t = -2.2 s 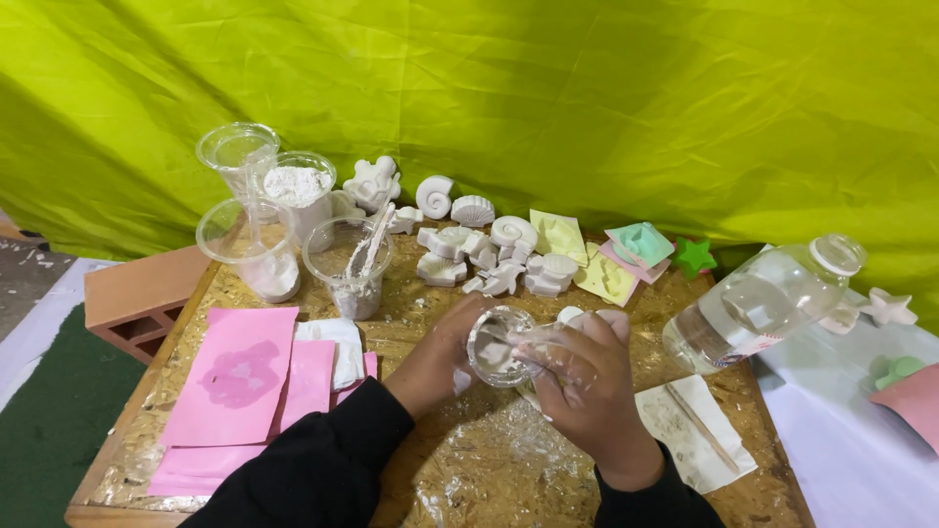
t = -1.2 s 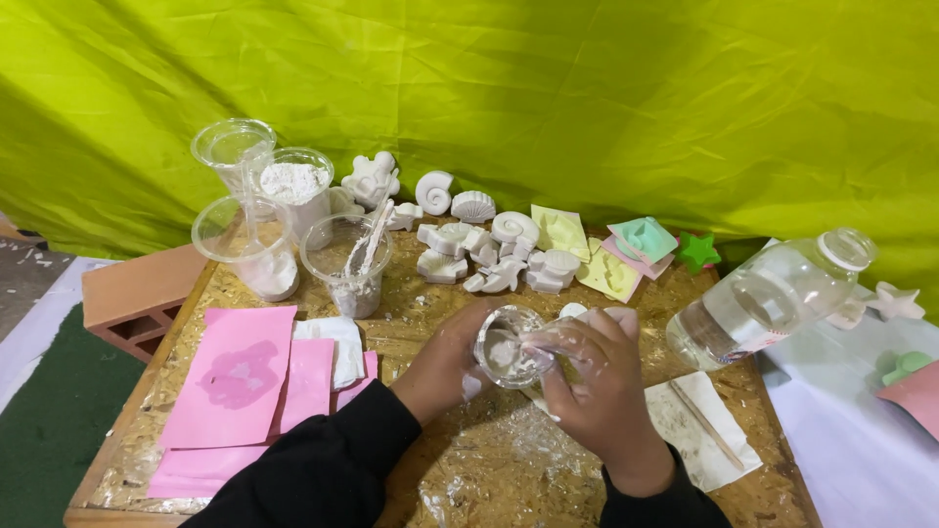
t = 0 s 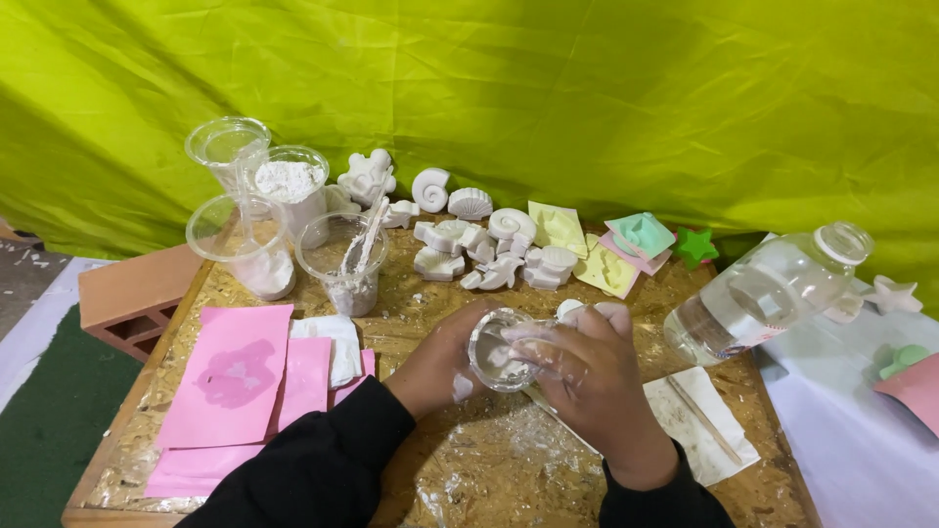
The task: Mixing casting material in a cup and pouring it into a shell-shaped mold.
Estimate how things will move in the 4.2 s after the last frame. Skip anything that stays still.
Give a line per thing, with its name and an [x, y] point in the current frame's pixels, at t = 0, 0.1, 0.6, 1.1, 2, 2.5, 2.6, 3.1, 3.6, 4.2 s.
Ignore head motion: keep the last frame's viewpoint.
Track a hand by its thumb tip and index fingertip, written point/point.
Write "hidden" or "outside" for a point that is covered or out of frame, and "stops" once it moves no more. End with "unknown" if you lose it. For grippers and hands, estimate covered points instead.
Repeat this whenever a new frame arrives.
left hand: [517, 384]/[520, 319] [510, 374]/[511, 308] [511, 378]/[518, 320] [510, 379]/[513, 315] [510, 378]/[509, 307] [512, 379]/[515, 328] [507, 381]/[517, 317] [509, 375]/[521, 338] [511, 382]/[515, 321] [508, 385]/[512, 311]
right hand: [541, 356]/[521, 334] [516, 358]/[508, 348] [556, 358]/[541, 351] [532, 362]/[515, 353] [516, 377]/[516, 381] [520, 378]/[510, 372] [515, 383]/[506, 375] [539, 365]/[519, 361] [553, 353]/[525, 346] [530, 361]/[514, 352]

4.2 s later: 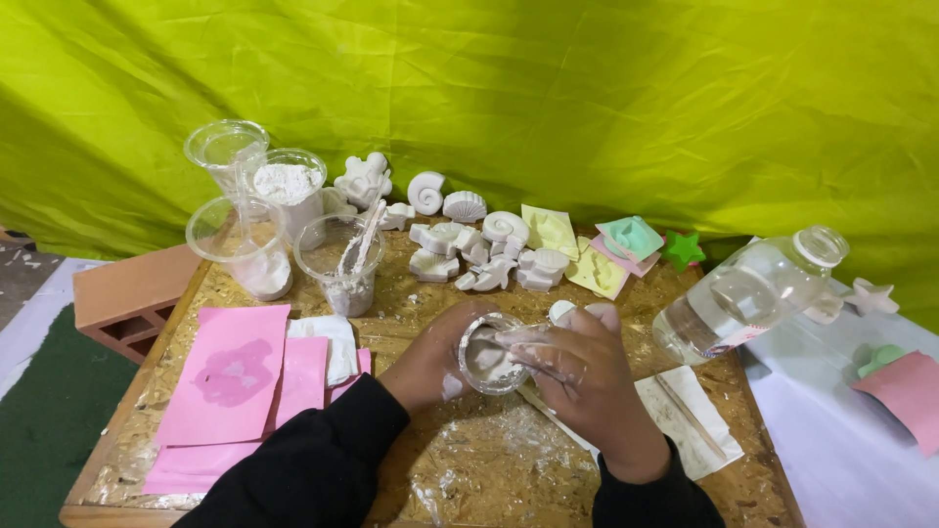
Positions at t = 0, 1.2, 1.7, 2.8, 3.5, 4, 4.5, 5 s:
plaster-coated plastic spoon: [502, 343] [498, 352] [494, 361] [496, 367] [514, 352] [527, 333] [498, 350] [495, 358]
left hand: [501, 383]/[505, 311] [504, 371]/[509, 318] [509, 364]/[513, 327] [494, 396]/[515, 328] [510, 368]/[514, 329] [498, 378]/[499, 306] [499, 371]/[503, 314] [497, 379]/[509, 327]
right hand: [523, 359]/[507, 350] [523, 354]/[503, 360] [525, 367]/[503, 358] [507, 393]/[504, 381] [528, 362]/[513, 348] [560, 344]/[569, 335] [509, 360]/[505, 359] [519, 370]/[501, 368]

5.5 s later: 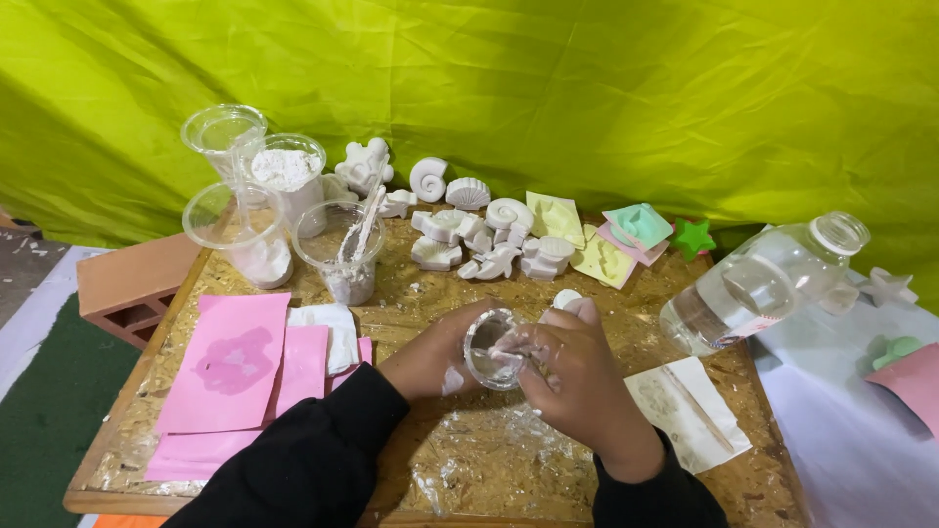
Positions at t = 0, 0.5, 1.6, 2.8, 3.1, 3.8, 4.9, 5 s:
small clear mixing cup: [497, 349] [495, 348] [478, 352] stops
plaster-coated plastic spoon: [505, 353] [527, 327] [499, 348] [518, 333] stops
large clear cup with a little powder: [241, 235] [241, 235] [229, 229] [372, 304] [460, 356] [480, 364] [399, 299] [385, 285]
clear plastic powder spoon: [246, 226] [246, 226] hidden [404, 300] [486, 416] [516, 403] [569, 308] [562, 309]
left hand: [507, 372]/[519, 328] [502, 388]/[512, 320] [304, 267]/[266, 231] [397, 379]/[323, 243] [458, 403]/[436, 300] [470, 409]/[461, 324] [420, 351]/[376, 245] [405, 338]/[343, 236]
right hand: [526, 361]/[503, 355] [561, 334]/[563, 317] [506, 340]/[509, 296] [609, 377]/[634, 347] [510, 456]/[516, 383] [501, 406]/[496, 387] [654, 296]/[656, 294] [644, 298]/[655, 292]

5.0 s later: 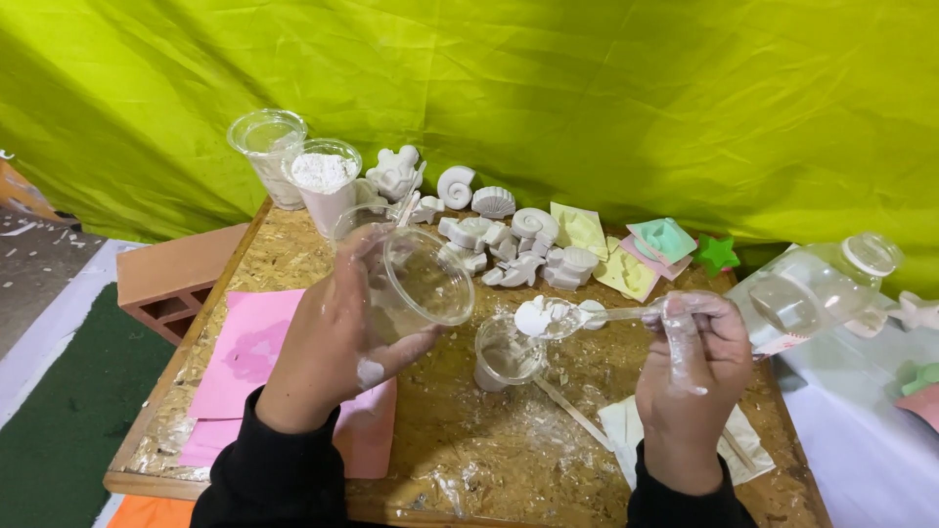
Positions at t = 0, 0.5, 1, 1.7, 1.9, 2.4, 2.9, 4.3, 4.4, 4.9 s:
small clear mixing cup: [506, 355] [506, 355] [506, 355] [506, 355] [506, 355] [506, 355] [506, 355] [508, 352] [514, 354] [546, 319]
plaster-coated plastic spoon: [548, 337] [548, 337] [548, 337] [534, 349] [529, 353] [526, 351] [509, 356] [518, 352] [521, 354] [556, 325]
large clear cup with a little powder: [415, 286] [427, 292] [474, 337] [228, 225] [254, 227] [276, 235] stops
clear plastic powder spoon: [587, 317] [544, 362] [521, 353] [259, 225] [263, 224] [269, 226] [315, 233] stops
left hand: [435, 337]/[382, 237] [444, 343]/[391, 238] [468, 389]/[457, 275] [282, 228]/[166, 187] [300, 238]/[211, 192] [316, 262]/[190, 197] [472, 382]/[437, 255] [503, 348]/[516, 328] [514, 351]/[521, 323] [540, 338]/[551, 281]
right hand: [671, 308]/[682, 302] [576, 382]/[585, 347] [590, 387]/[587, 384] [545, 350]/[538, 312] [547, 357]/[534, 308] [557, 356]/[534, 333] [535, 372]/[513, 353] [536, 368]/[521, 378] [528, 360]/[515, 362] [568, 337]/[569, 330]

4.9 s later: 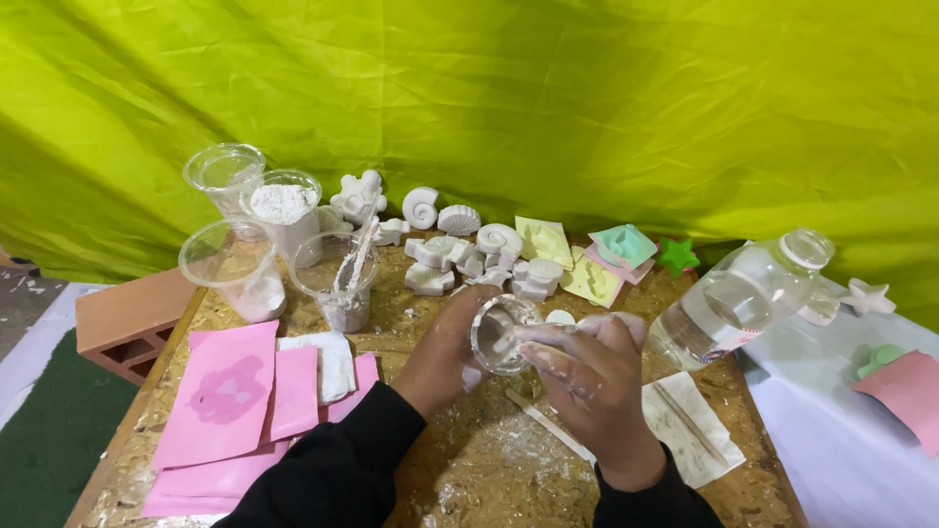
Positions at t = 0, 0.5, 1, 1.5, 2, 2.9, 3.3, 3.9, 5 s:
small clear mixing cup: [505, 334] [499, 347] [504, 352] [505, 350] [497, 353] [508, 373] [498, 367] [508, 375] [504, 368]
plaster-coated plastic spoon: [509, 340] [506, 349] [506, 350] [516, 342] [504, 352] [510, 367] [502, 367] [510, 374] [510, 366]
left hand: [503, 353]/[508, 296] [503, 368]/[503, 305] [503, 372]/[508, 310] [511, 371]/[510, 310] [509, 368]/[506, 328] [512, 378]/[518, 349] [509, 386]/[505, 328] [521, 379]/[515, 342] [502, 385]/[511, 332]
right hand: [524, 350]/[523, 344] [538, 357]/[520, 346] [524, 350]/[509, 359] [552, 347]/[548, 334] [512, 369]/[505, 353] [515, 368]/[511, 374] [511, 362]/[493, 356] [510, 369]/[506, 373] [516, 380]/[508, 378]

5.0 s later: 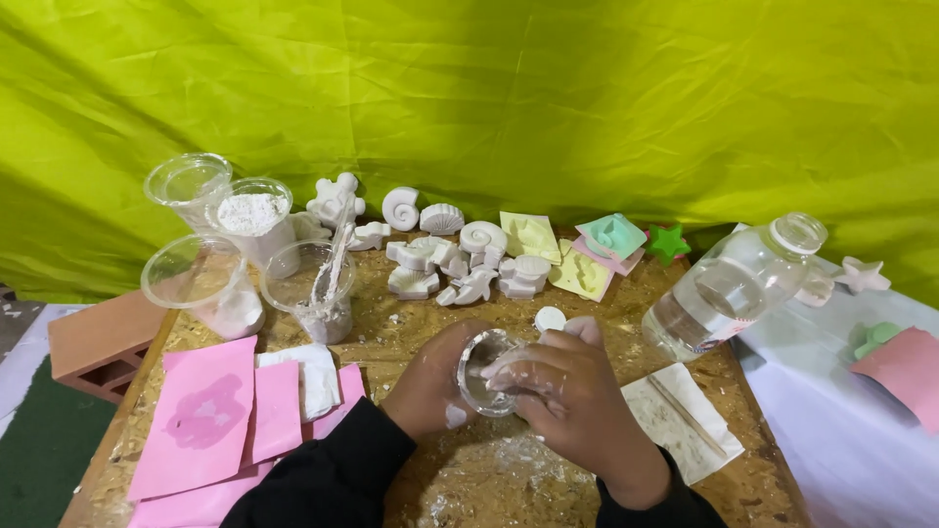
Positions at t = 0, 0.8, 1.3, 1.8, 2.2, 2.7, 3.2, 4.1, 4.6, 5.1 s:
small clear mixing cup: [493, 373] [489, 372] [489, 372] [489, 365] [467, 334] [462, 332] [447, 322] [492, 401] [511, 423] [511, 427]
plaster-coated plastic spoon: [497, 373] [495, 366] [492, 370] [498, 362] [475, 311] [472, 306] [455, 303] [525, 426] [529, 437] [535, 459]
yellow silicone mold: [581, 273] [581, 273] [581, 273] [581, 273] [580, 270] [588, 267] [558, 343] [476, 461] stops
left hand: [492, 390]/[499, 335] [496, 392]/[503, 327] [495, 391]/[494, 322] [497, 385]/[489, 315] [495, 368]/[482, 306] [491, 374]/[473, 302] [473, 362]/[458, 290] [492, 401]/[503, 360] [488, 411]/[521, 380] [508, 431]/[526, 390]
right hand: [503, 386]/[496, 386] [501, 375]/[488, 384] [510, 383]/[495, 382] [510, 372]/[500, 356] [595, 300]/[593, 264] [608, 273]/[608, 264] [587, 391]/[582, 365] [516, 442]/[527, 387] [534, 433]/[510, 414] [516, 436]/[500, 429]

